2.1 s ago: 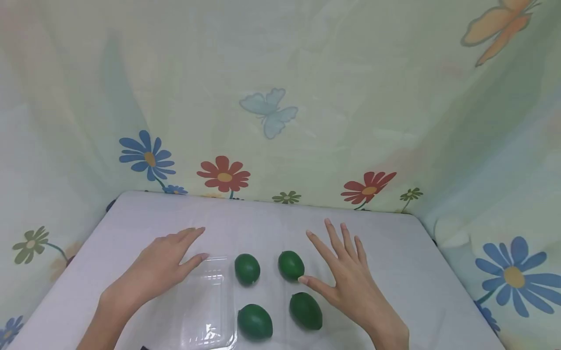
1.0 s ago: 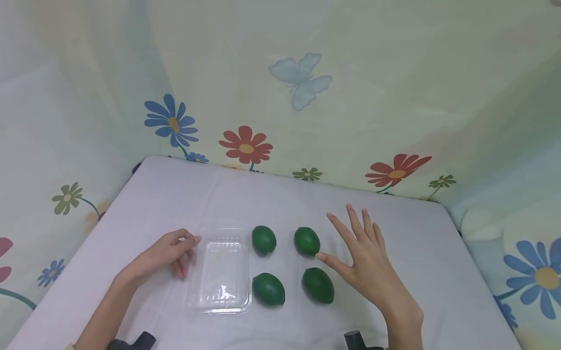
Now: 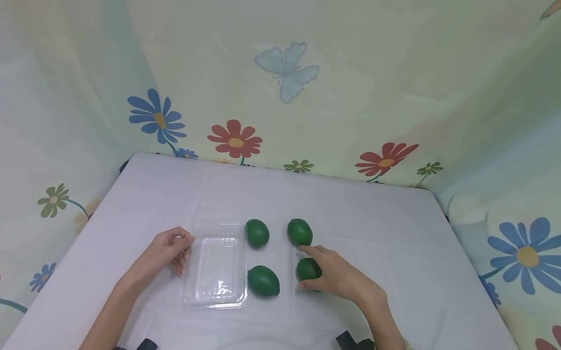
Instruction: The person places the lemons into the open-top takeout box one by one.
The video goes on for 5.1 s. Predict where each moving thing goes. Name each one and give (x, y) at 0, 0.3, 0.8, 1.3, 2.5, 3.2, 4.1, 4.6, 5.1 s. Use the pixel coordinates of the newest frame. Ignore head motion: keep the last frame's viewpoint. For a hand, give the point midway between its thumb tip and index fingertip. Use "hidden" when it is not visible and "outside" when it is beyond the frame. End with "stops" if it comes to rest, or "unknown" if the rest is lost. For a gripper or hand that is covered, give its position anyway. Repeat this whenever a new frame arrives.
green lemon: (311, 274) (311, 273) (300, 271) (223, 270) (208, 285) stops
green lemon: (263, 281) (263, 281) (263, 281) (263, 281) (263, 281) (263, 281) (262, 283) (267, 284) (275, 271)
right hand: (310, 269) (310, 273) (300, 270) (222, 272) (210, 283) (265, 276) (268, 282) (274, 281) (279, 271)

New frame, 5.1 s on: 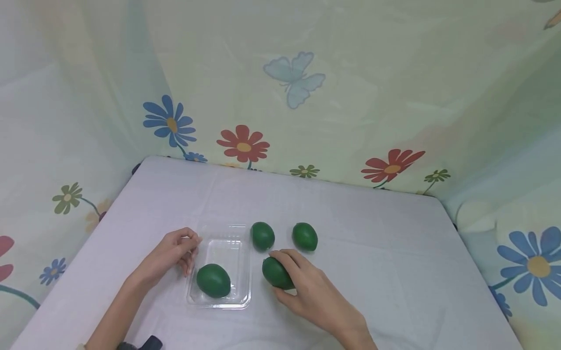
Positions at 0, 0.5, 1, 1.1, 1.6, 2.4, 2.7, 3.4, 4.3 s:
green lemon: (279, 272) (227, 248) (217, 247) stops
green lemon: (305, 236) (305, 236) (305, 236) (305, 236) (305, 236) (305, 236) (304, 235) (306, 230) (243, 254)
right hand: (283, 272) (233, 246) (223, 246) (223, 247) (229, 248) (306, 223) (311, 228) (314, 227) (249, 255)

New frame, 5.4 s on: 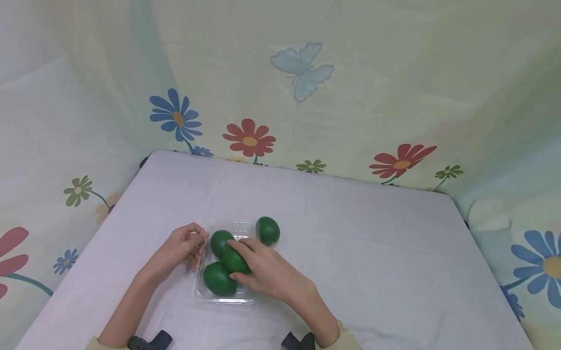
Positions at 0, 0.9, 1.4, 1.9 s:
right hand: (242, 260) (253, 246) (279, 232) (274, 229)

